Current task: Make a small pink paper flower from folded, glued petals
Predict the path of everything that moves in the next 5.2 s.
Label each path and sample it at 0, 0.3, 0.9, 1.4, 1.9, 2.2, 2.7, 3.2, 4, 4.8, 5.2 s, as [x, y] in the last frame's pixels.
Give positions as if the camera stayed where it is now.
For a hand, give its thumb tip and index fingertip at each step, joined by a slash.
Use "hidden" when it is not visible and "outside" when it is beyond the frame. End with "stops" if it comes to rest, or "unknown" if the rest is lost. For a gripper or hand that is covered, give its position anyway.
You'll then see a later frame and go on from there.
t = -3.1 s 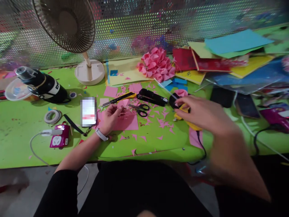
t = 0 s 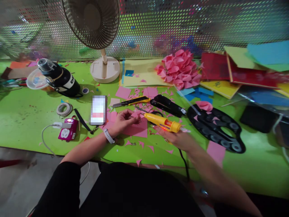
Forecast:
yellow hot glue gun: [164, 124] [164, 124] [163, 124] [163, 124] [177, 124] [227, 126] [216, 131] [213, 133] stops
small pink paper flower with green base: [137, 115] [137, 115] [137, 115] [137, 115] [136, 116] [140, 115] [139, 114] [141, 114] [143, 116] stops
left hand: [139, 118]/[134, 117] [139, 118]/[134, 117] [139, 119]/[133, 117] [139, 119]/[133, 116] [140, 119]/[133, 117] [140, 117]/[134, 116] [140, 116]/[134, 115] [140, 118]/[135, 115] [141, 123]/[136, 116] [141, 122]/[140, 120] [144, 124]/[142, 122]

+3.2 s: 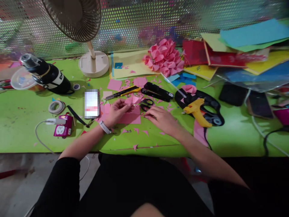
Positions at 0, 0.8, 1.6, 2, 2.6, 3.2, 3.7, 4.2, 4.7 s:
small pink paper flower with green base: [132, 102] [134, 105] [135, 104] [136, 105] [137, 106] [138, 108] [137, 108] [138, 107] [137, 105]
left hand: [132, 105]/[127, 104] [133, 110]/[128, 106] [133, 109]/[132, 108] [136, 111]/[135, 110] [135, 112]/[134, 110] [136, 116]/[137, 114] [136, 116]/[137, 114] [134, 113]/[135, 111] [130, 110]/[134, 107]
right hand: [146, 115]/[144, 117] [140, 110]/[140, 109] [141, 109]/[141, 109] [141, 107]/[140, 107] [141, 109]/[142, 108] [143, 110]/[142, 106] [143, 111]/[139, 105] [143, 110]/[141, 103] [143, 113]/[138, 109]

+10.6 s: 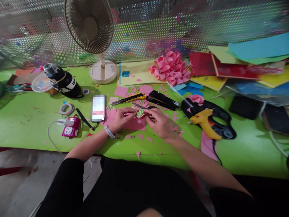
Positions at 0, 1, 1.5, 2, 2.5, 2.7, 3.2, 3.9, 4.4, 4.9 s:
small pink paper flower with green base: [140, 113] [140, 114] [142, 113] [142, 112] [150, 80] [159, 54] [145, 62] stops
pink paper square: [121, 92] [121, 92] [121, 92] [121, 92] [121, 92] [121, 92] [121, 92] [121, 87] [132, 111] [132, 114]
left hand: [136, 114]/[138, 113] [138, 115]/[137, 115] [139, 115]/[140, 114] [139, 116]/[140, 113] [135, 111]/[136, 109] [139, 120]/[141, 118] [143, 136]/[148, 135] [141, 128]/[147, 123] [132, 106]/[132, 107] [129, 110]/[133, 113]
right hand: [146, 116]/[141, 110] [146, 117]/[141, 114] [146, 116]/[143, 114] [145, 113]/[144, 112] [155, 84]/[156, 82] [163, 62]/[165, 63] [136, 88]/[137, 86] [124, 89]/[124, 83] [137, 108]/[134, 102] [137, 116]/[137, 116]

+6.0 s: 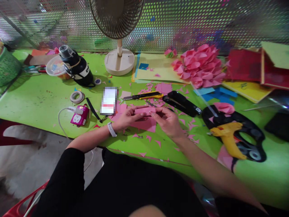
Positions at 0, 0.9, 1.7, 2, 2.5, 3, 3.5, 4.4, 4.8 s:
pink paper square: [145, 112] [145, 112] [145, 111] [146, 111] [147, 104] [146, 111] [148, 113] stops
left hand: [145, 114]/[147, 106] [146, 114]/[144, 104] [145, 115]/[142, 101] [144, 115]/[141, 100] [142, 105]/[141, 106] [144, 110]/[139, 112] [147, 118]/[149, 117] stops
right hand: [150, 114]/[151, 114] [148, 114]/[150, 115] [148, 117]/[149, 120] [149, 115]/[152, 119] [149, 114]/[148, 117] [151, 119]/[146, 119] [150, 114]/[150, 113] stops

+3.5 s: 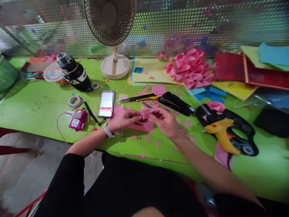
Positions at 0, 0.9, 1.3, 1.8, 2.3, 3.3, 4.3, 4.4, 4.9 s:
pink paper square: [144, 115] [144, 115] [144, 115] [145, 121] [145, 122] [137, 104] [135, 102] [136, 102] [137, 105]
black-handled scissors: [155, 109] [155, 109] [155, 109] [155, 109] [155, 109] [166, 102] [157, 111] [154, 112] [151, 116]
left hand: [144, 119]/[146, 118] [145, 118]/[146, 120] [145, 118]/[145, 120] [145, 120]/[143, 124] [147, 128]/[144, 130] [138, 108]/[134, 109] [137, 105]/[132, 106] [137, 106]/[132, 106] [137, 108]/[135, 109]
right hand: [147, 115]/[147, 114] [146, 117]/[145, 115] [145, 117]/[146, 116] [145, 116]/[150, 124] [145, 118]/[152, 125] [167, 113]/[171, 109] [156, 120]/[154, 115] [152, 120]/[151, 116] [148, 124]/[149, 121]

